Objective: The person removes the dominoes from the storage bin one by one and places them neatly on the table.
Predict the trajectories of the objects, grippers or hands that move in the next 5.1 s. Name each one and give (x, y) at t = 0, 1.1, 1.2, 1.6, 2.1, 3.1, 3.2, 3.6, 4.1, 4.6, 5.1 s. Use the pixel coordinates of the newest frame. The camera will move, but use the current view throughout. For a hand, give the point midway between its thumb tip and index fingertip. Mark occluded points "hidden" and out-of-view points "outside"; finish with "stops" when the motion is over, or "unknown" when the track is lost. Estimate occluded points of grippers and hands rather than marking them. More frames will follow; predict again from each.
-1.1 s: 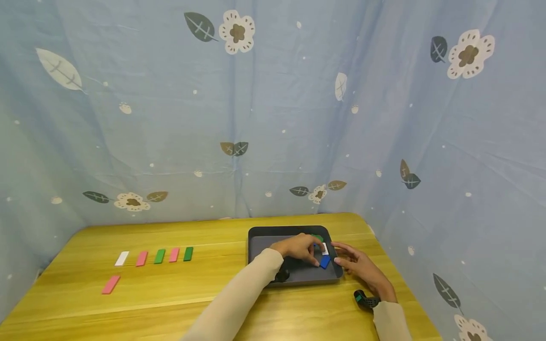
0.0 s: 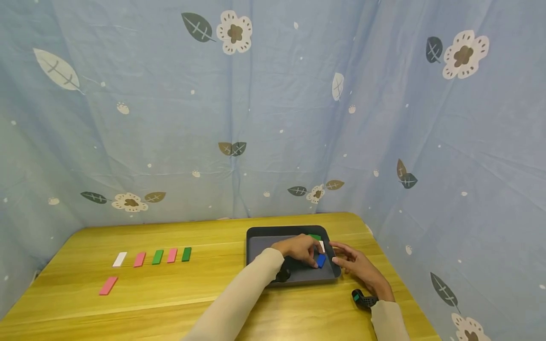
blue domino: (321, 260) (300, 240) (297, 240) (285, 241) (265, 243) (213, 247) (208, 249) (185, 258) (150, 273) (129, 284) (126, 287)
left hand: (318, 261) (296, 241) (294, 241) (283, 242) (262, 244) (210, 249) (204, 250) (182, 258) (146, 273) (127, 282) (124, 286)

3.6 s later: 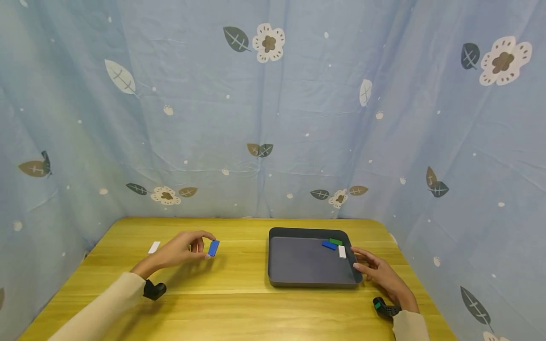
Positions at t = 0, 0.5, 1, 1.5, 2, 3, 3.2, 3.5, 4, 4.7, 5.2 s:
blue domino: (213, 248) (182, 259) (164, 267) stops
left hand: (210, 249) (178, 259) (161, 266) (159, 269) (160, 269) (193, 248) (208, 243) (230, 238) (261, 234) (295, 236) (313, 237)

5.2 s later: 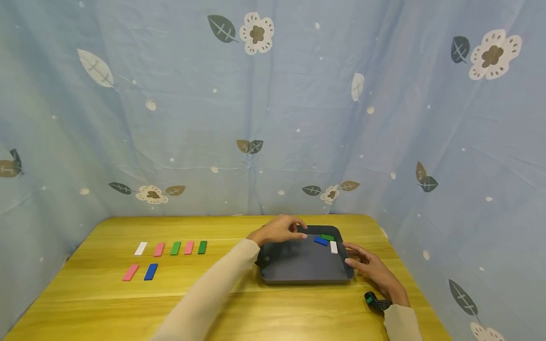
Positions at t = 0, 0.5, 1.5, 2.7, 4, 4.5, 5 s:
left hand: (305, 234) (311, 239) (315, 247) (323, 250) (321, 251) stops

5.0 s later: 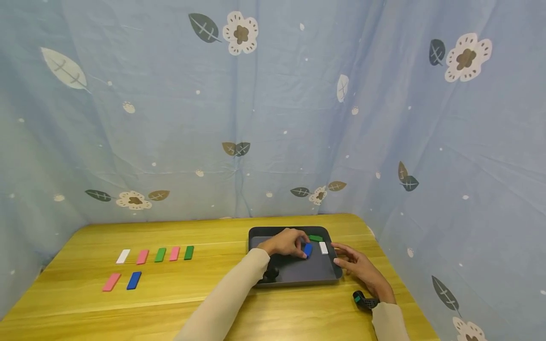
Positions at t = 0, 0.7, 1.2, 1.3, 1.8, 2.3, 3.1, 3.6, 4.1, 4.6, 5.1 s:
blue domino: (308, 250) (295, 241) (286, 237) (284, 238) (274, 239) (260, 242) (226, 252) (205, 260) (185, 267) (168, 269) (157, 277)
left hand: (306, 251) (293, 242) (284, 239) (283, 239) (273, 241) (259, 244) (225, 253) (204, 259) (182, 267) (165, 271) (154, 277)

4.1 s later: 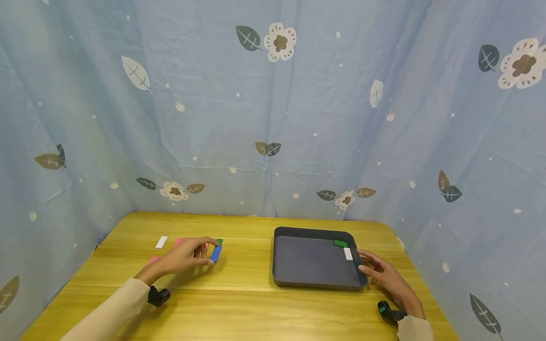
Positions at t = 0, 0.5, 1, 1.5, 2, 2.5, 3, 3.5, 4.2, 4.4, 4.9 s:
blue domino: (216, 254) (201, 254) (191, 261) (187, 265) stops
left hand: (213, 254) (198, 256) (188, 261) (185, 265) (184, 266) (201, 253) (230, 239) (255, 232) (289, 228) (297, 230) (314, 234)

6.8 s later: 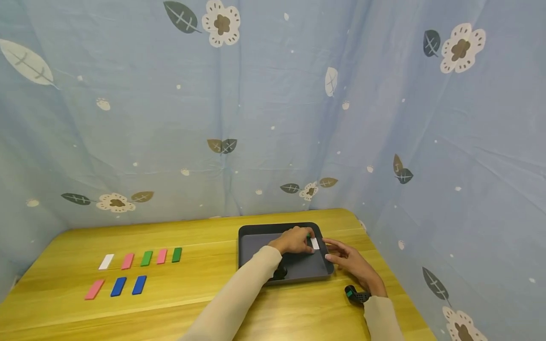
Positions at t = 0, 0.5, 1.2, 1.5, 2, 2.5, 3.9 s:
white domino: (315, 243) (315, 245) (312, 241) (305, 236) (290, 232) (270, 236) (200, 255)
left hand: (312, 246) (312, 247) (311, 244) (304, 238) (288, 235) (267, 239) (197, 258)

